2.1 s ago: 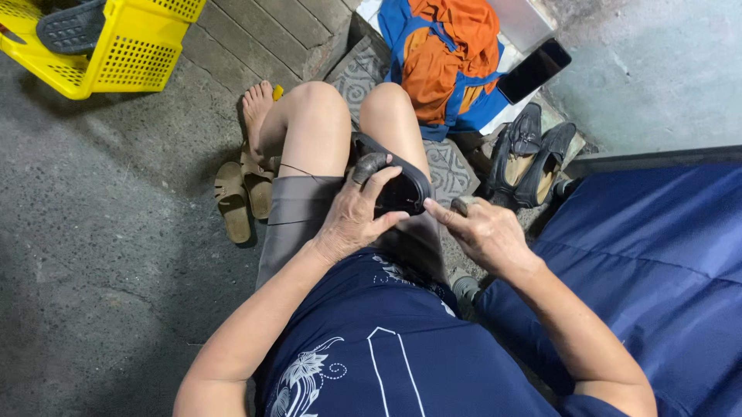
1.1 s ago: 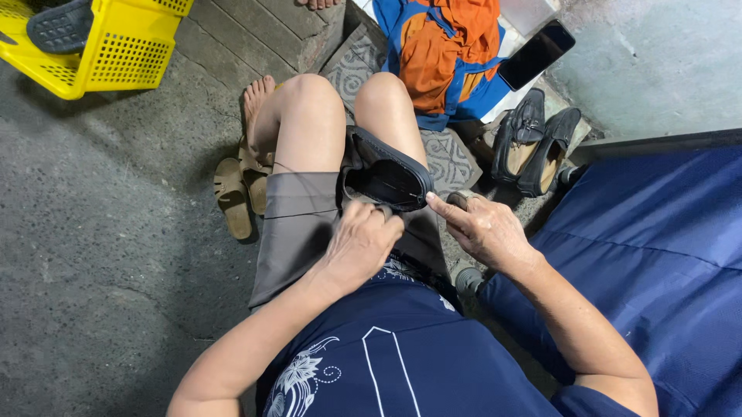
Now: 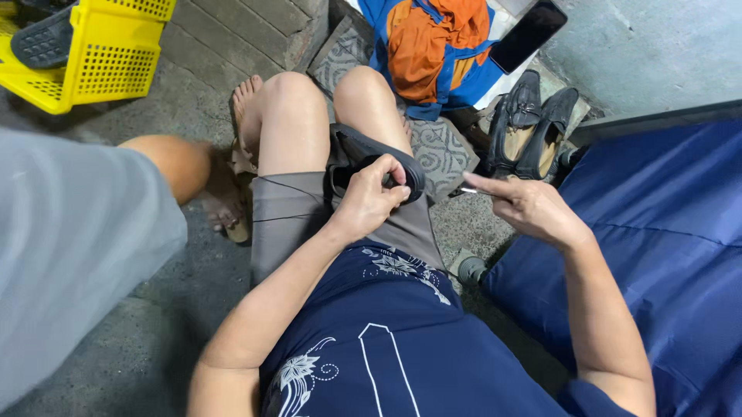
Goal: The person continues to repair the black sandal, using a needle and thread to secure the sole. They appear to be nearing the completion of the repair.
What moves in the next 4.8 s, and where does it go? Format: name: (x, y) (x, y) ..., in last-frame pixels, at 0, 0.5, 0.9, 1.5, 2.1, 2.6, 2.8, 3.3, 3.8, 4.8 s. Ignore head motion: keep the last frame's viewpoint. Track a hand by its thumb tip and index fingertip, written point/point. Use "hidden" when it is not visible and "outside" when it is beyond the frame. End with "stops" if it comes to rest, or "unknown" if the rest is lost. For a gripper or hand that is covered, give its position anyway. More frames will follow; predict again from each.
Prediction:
black sandal: (373, 160) (369, 174) (364, 165) (361, 174) (361, 173) (365, 169) (365, 168) (360, 168) (341, 178) (337, 177)
wooden-handled stitching awl: (481, 192) (440, 204) (434, 217) (426, 234) (477, 250) hidden hidden hidden hidden hidden
black thread: (296, 189) (404, 202) (392, 201) (387, 205) (382, 206) (398, 215) (401, 213) (398, 171) (375, 163) (315, 209)
left hand: (405, 190)/(402, 185) (359, 172)/(371, 162) (393, 206)/(377, 195) (370, 211)/(368, 214) (373, 213)/(368, 211) (378, 202)/(372, 183) (383, 201)/(375, 189) (355, 188)/(350, 187) (345, 230)/(352, 229) (279, 200)/(295, 209)
right hand: (494, 205)/(465, 176) (407, 207)/(411, 191) (399, 200)/(400, 198) (423, 205)/(420, 198) (475, 181)/(453, 177) (409, 210)/(408, 165) (392, 209)/(392, 200) (400, 186)/(404, 188) (385, 198)/(372, 197) (393, 190)/(385, 134)

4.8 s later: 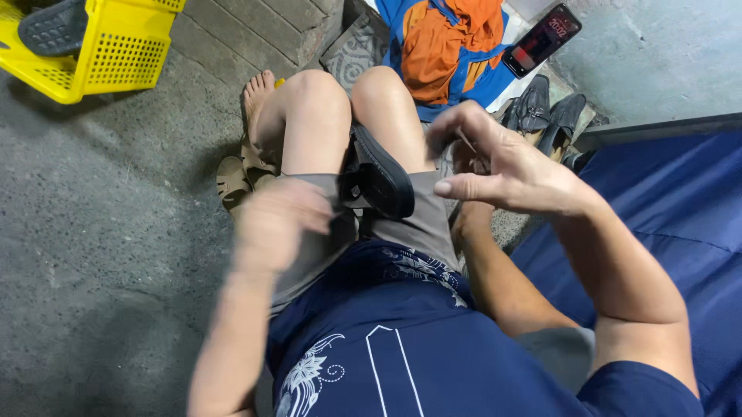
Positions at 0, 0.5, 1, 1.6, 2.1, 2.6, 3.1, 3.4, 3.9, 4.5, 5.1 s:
black sandal: (379, 176) (379, 174) (389, 174) (398, 172) (398, 170) (394, 168) (391, 170) (377, 175) (371, 179) (370, 175) (360, 178)
wooden-handled stitching awl: hidden (448, 216) (449, 210) (460, 209) (461, 201) (454, 200) (454, 206) (446, 206) (461, 209) stops
black thread: (348, 206) (300, 176) (300, 176) (300, 176) (300, 176) (300, 176) (300, 176) (300, 176) (284, 184) (274, 186) (263, 188)
left hand: (307, 196)/(323, 205) (366, 194)/(369, 166) (403, 190)/(409, 173) (418, 187)/(423, 173) (424, 182)/(425, 173) (425, 181)/(422, 176) (424, 184)/(422, 179) (391, 187)/(387, 165) (382, 219)/(357, 196) (341, 201)/(330, 189) (327, 200)/(321, 192)
right hand: (437, 191)/(429, 134) (441, 232)/(411, 192) (448, 225)/(422, 198) (478, 222)/(441, 193) (473, 212)/(445, 196) (461, 209)/(434, 200) (448, 214)/(437, 207) (448, 216)/(434, 193) (419, 88)/(404, 54) (387, 67)/(375, 54) (397, 74)/(399, 85)

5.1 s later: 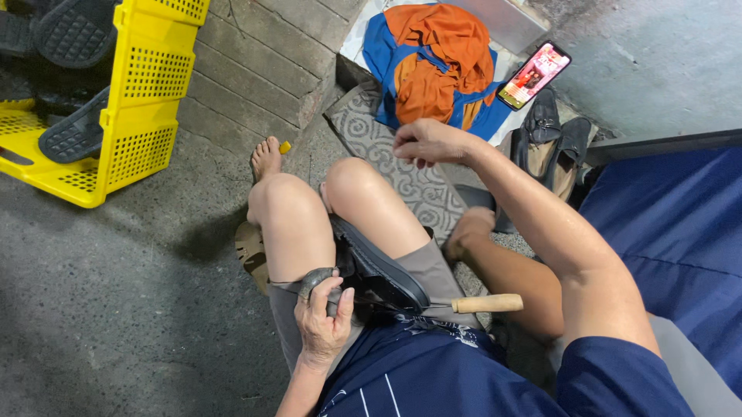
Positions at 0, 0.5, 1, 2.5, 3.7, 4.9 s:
black sandal: (377, 269) (384, 272) (393, 262) (392, 257) (394, 256) (403, 256)
wooden-handled stitching awl: (479, 303) (479, 303) (459, 294) (459, 302) (464, 304) (483, 307)
black thread: (285, 285) (291, 281) (300, 271) (323, 266) (338, 290) (330, 279)
left hand: (347, 288)/(340, 281) (353, 282)/(348, 276) (362, 278)/(359, 273) (416, 295)/(406, 284) (431, 339)/(435, 335) (428, 290)/(415, 285)
right hand: (397, 152)/(400, 159) (419, 155)/(422, 161) (443, 298)/(445, 273) (450, 295)/(446, 278) (460, 294)/(436, 274) (481, 300)/(442, 278)

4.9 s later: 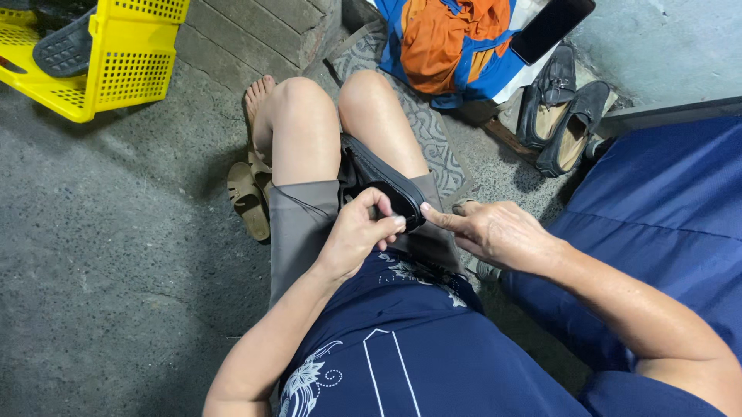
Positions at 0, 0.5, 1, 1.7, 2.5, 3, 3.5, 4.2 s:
wooden-handled stitching awl: (454, 229) (467, 227) (457, 232) (453, 236) (624, 166) hidden hidden hidden
black thread: (308, 205) (302, 196) (310, 202) (315, 204) (308, 201) (404, 232) (343, 194) (347, 220)
left hand: (405, 219)/(392, 214) (370, 205)/(377, 206) (400, 224)/(389, 212) (390, 224)/(390, 231) (365, 220)/(382, 205) (402, 213)/(394, 214) (277, 178)/(285, 183) (389, 258)/(396, 268)
right hand: (459, 237)/(421, 209) (451, 239)/(436, 207) (431, 222)/(432, 222) (434, 215)/(432, 211) (658, 97)/(718, 50) (417, 209)/(417, 206) (405, 206)/(410, 209) (405, 209)/(409, 211)

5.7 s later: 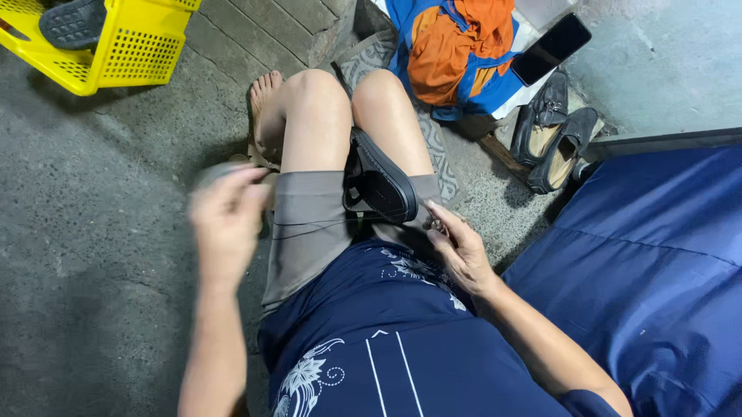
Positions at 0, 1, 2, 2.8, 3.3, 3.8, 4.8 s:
wooden-handled stitching awl: (441, 227) (450, 221) (446, 213) (450, 216) (450, 220) (453, 222) (457, 210)
black thread: (319, 222) (291, 223) (291, 223) (309, 230) (301, 233) (302, 234) (296, 229)
left hand: (263, 182)/(264, 171) (402, 191)/(405, 174) (413, 191)/(410, 183) (390, 246)/(387, 247) (402, 209)/(405, 200) (409, 224)/(403, 213) (399, 211)/(383, 203)
right hand: (427, 232)/(428, 201) (456, 236)/(433, 209) (451, 224)/(420, 203) (456, 220)/(425, 205) (448, 227)/(423, 208) (456, 232)/(427, 209) (424, 211)/(425, 211)

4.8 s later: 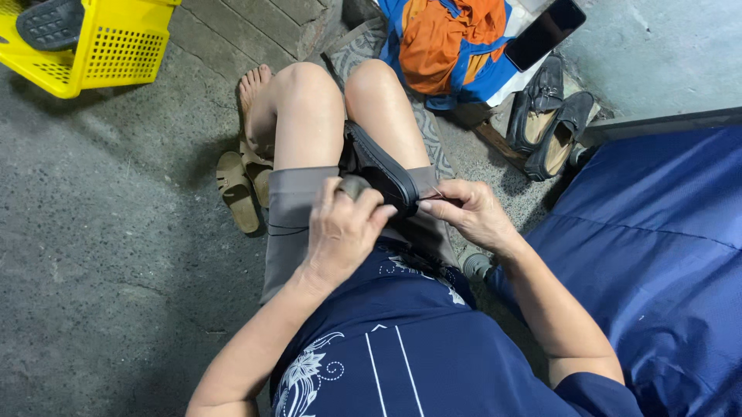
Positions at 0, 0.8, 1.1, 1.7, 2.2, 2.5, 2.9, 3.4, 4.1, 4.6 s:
wooden-handled stitching awl: (452, 204) hidden hidden (447, 232) (448, 241) (589, 164) hidden hidden hidden hidden
black thread: (290, 229) (303, 227) (304, 225) (402, 214) (408, 217) (376, 212) (424, 219) (424, 219) (371, 204) (400, 208)
left hand: (393, 208)/(377, 200) (410, 214)/(393, 215) (409, 216)/(392, 216) (391, 215)/(388, 220) (405, 220)/(398, 218) (374, 216)/(377, 210) (402, 209)/(395, 192) (402, 205)/(392, 209) (328, 203)/(329, 208) (388, 213)/(385, 215)
right hand: (418, 206)/(419, 206) (434, 205)/(434, 207) (410, 208)/(410, 208) (426, 208)/(426, 201) (419, 217)/(416, 218) (619, 107)/(650, 83) (416, 202)/(411, 176) (419, 206)/(422, 206) (414, 194)/(411, 193) (407, 200)/(407, 202)

